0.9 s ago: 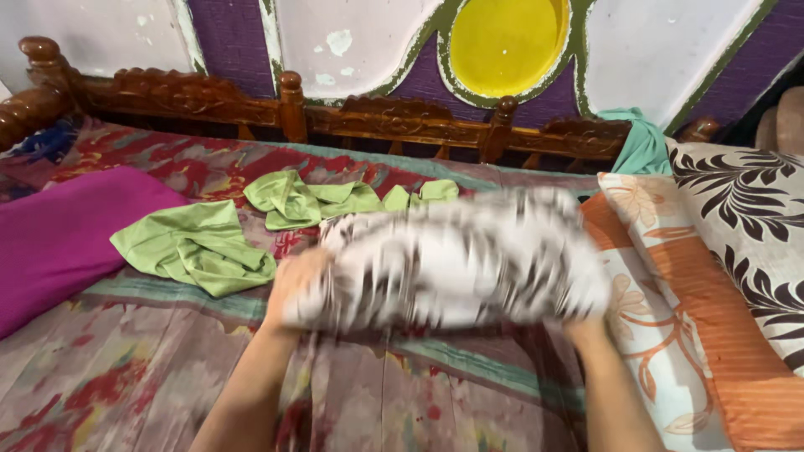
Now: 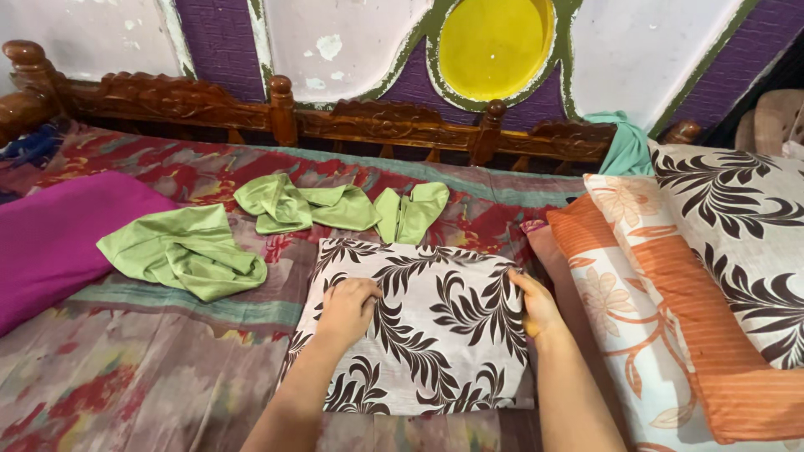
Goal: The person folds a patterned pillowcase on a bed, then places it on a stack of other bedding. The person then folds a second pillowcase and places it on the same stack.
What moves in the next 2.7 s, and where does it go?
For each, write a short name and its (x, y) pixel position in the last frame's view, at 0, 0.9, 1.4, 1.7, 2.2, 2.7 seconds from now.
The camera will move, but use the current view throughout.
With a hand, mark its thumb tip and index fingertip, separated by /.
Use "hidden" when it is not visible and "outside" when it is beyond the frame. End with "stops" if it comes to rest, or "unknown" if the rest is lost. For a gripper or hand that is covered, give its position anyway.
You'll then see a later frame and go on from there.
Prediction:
left hand: (371, 302)/(377, 298) (442, 311)/(446, 297) (526, 376)/(526, 341) (509, 427)/(532, 392) (514, 425)/(528, 408) (504, 438)/(502, 427)
right hand: (511, 272)/(501, 271) (545, 339)/(516, 342) (541, 283)/(517, 295) (510, 263)/(517, 269) (507, 254)/(522, 254) (512, 256)/(513, 242)

